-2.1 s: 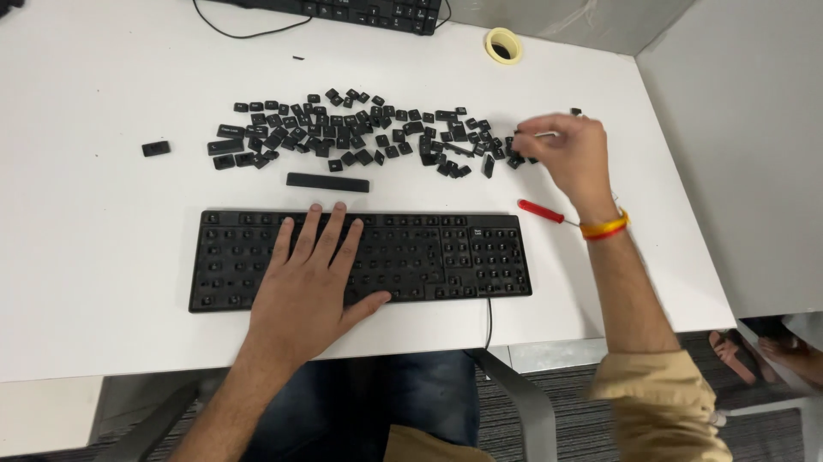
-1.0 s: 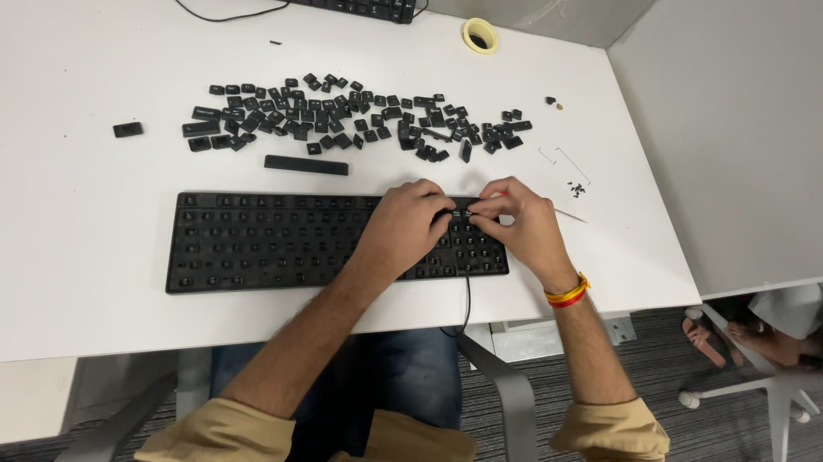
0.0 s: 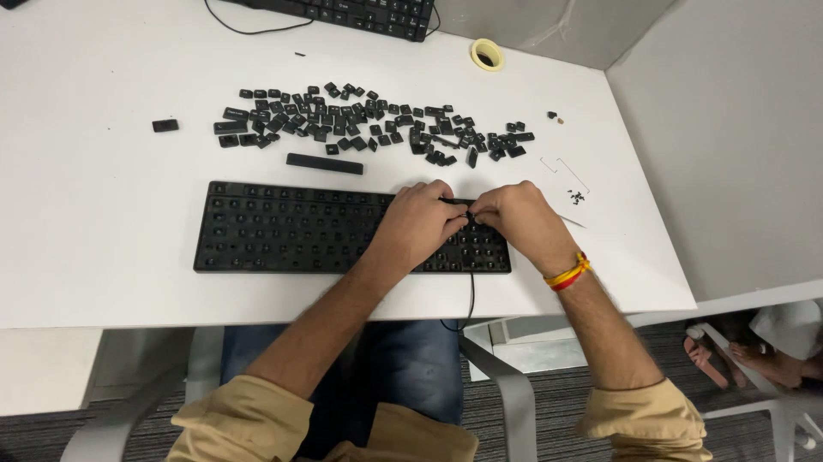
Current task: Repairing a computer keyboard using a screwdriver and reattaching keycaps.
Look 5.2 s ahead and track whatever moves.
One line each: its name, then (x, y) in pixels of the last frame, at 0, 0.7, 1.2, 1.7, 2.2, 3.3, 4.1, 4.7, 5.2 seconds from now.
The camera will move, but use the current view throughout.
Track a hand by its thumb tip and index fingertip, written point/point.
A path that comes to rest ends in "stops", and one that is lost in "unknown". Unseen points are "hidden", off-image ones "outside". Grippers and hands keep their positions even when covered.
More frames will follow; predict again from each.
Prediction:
small black keycap: (469, 212) (471, 210) (468, 212) (452, 204) (440, 200) (446, 200) stops
wide black zero keycap: (472, 157) (472, 157) (472, 157) (472, 157) (472, 157) (470, 156) (480, 263) stops
left hand: (462, 224)/(463, 212) (463, 219)/(463, 210) (461, 219)/(464, 204) (423, 222)/(417, 198) stops
right hand: (478, 217)/(472, 207) (483, 221)/(478, 207) (481, 221)/(475, 208) (457, 208)/(451, 198) (452, 207)/(447, 199) (468, 154)/(476, 151) (480, 276)/(480, 257) (484, 273)/(477, 259) (481, 268)/(478, 258)

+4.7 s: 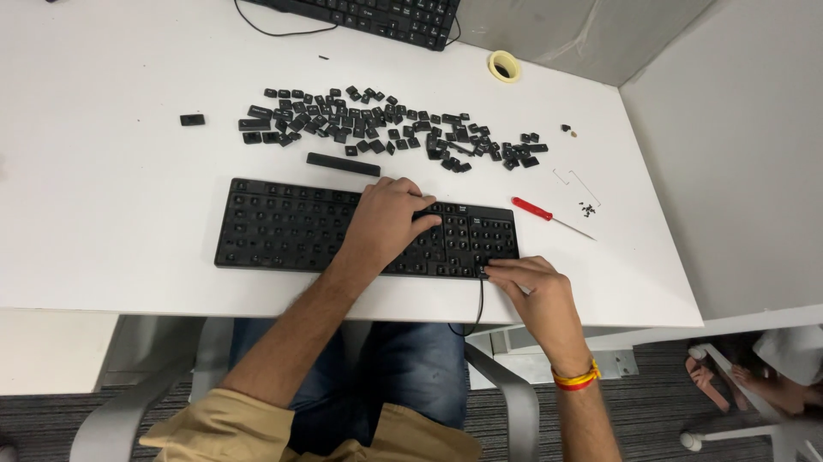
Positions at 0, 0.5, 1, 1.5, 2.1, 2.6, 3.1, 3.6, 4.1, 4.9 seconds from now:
small black keycap: (511, 163) (511, 163) (511, 163) (511, 163) (511, 163) (505, 163) (516, 189) (504, 272) (499, 268) (496, 269)
right hand: (495, 282)/(488, 268) (493, 277)/(490, 267) (494, 275)/(493, 266) (497, 293)/(490, 278) (529, 172)/(532, 164) (505, 172)/(509, 162) (513, 194)/(515, 186) (505, 279)/(511, 270) (506, 278)/(506, 266) (505, 288)/(498, 272)

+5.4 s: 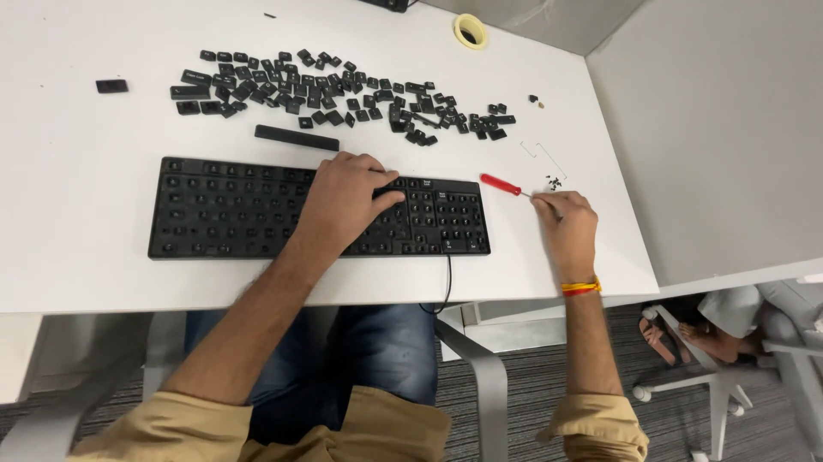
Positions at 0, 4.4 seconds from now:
red-handled screwdriver: (521, 193) (567, 198)
right hand: (536, 202)/(538, 194) (488, 198)/(493, 197)

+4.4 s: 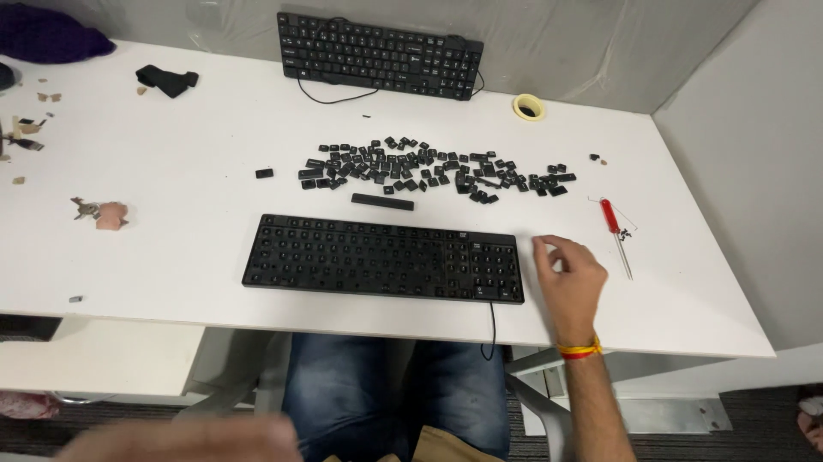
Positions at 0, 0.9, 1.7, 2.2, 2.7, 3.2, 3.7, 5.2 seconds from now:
long black spacebar keycap: (383, 201) (341, 256) (339, 274) (338, 275) (338, 274) (333, 284) (334, 280) (343, 277)
right hand: (537, 238)/(543, 237) (375, 263)/(376, 249) (357, 287)/(357, 277) (359, 289)/(354, 280) (360, 292)/(353, 277) (356, 303)/(350, 287) (359, 293)/(359, 280) (360, 297)/(354, 281)

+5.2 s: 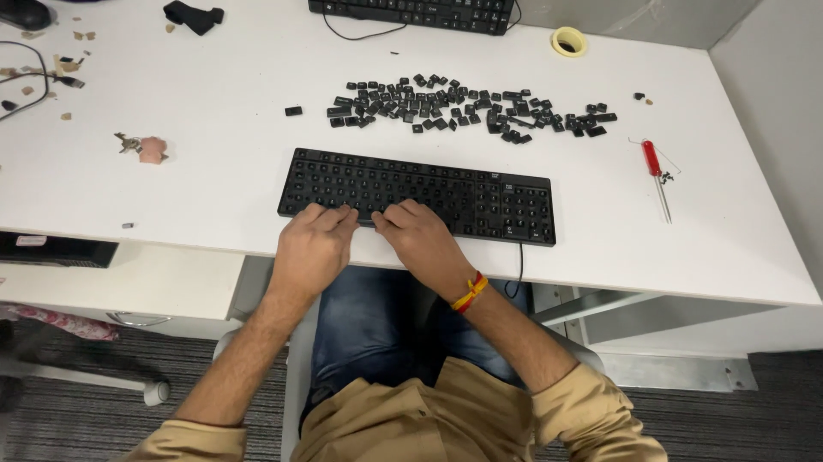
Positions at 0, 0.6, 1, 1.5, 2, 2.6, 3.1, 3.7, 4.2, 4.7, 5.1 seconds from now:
long black spacebar keycap: (365, 218) (368, 222) (369, 214) (371, 220) (372, 220) (374, 219) (381, 225) (381, 225) hidden hidden hidden
left hand: (352, 224)/(352, 212) (349, 221)/(353, 208) (348, 213)/(350, 202) (342, 223)/(351, 212) (349, 229)/(354, 218) (350, 235)/(367, 217) (362, 239)/(358, 206) (368, 238)/(363, 213) (405, 227)/(402, 208) (425, 223)/(421, 205) (419, 214)/(423, 182)
right hand: (382, 234)/(376, 218) (390, 226)/(388, 212) (395, 216)/(392, 205) (396, 224)/(394, 214) (391, 229)/(390, 217) (389, 232)/(387, 219) (410, 222)/(413, 206) (564, 216)/(569, 202) (557, 144)/(558, 137) (527, 130)/(530, 124) (527, 133)/(531, 119)

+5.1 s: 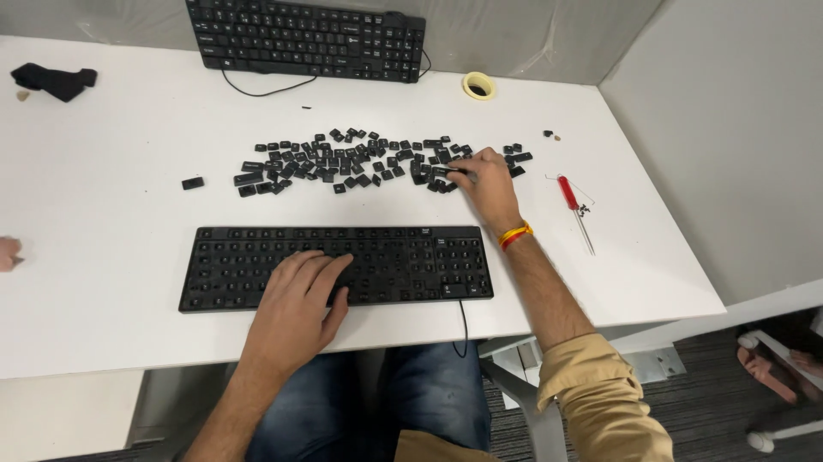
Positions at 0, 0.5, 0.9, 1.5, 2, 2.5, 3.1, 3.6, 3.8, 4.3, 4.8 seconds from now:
wide black Enter keycap: (457, 169) (456, 169) (461, 162) (399, 248) (376, 280) (374, 283) (378, 277) (377, 277) (377, 275) (379, 281) (380, 281)
left hand: (345, 291)/(344, 257) (322, 283)/(322, 244) (317, 285)/(317, 243) (323, 290)/(328, 249) (333, 297)/(341, 266) (338, 294)/(343, 268) (362, 290)/(362, 270) (362, 289)/(361, 271) (363, 287)/(362, 271) (361, 288)/(366, 276) (362, 291)/(368, 280)
right hand: (448, 178)/(451, 164) (446, 179)/(452, 166) (453, 173)/(459, 159) (410, 264)/(407, 246) (389, 289)/(388, 272) (388, 291)/(385, 271) (417, 266)/(412, 240) (422, 257)/(419, 245) (395, 281)/(393, 268) (392, 288)/(391, 276) (394, 289)/(391, 278)

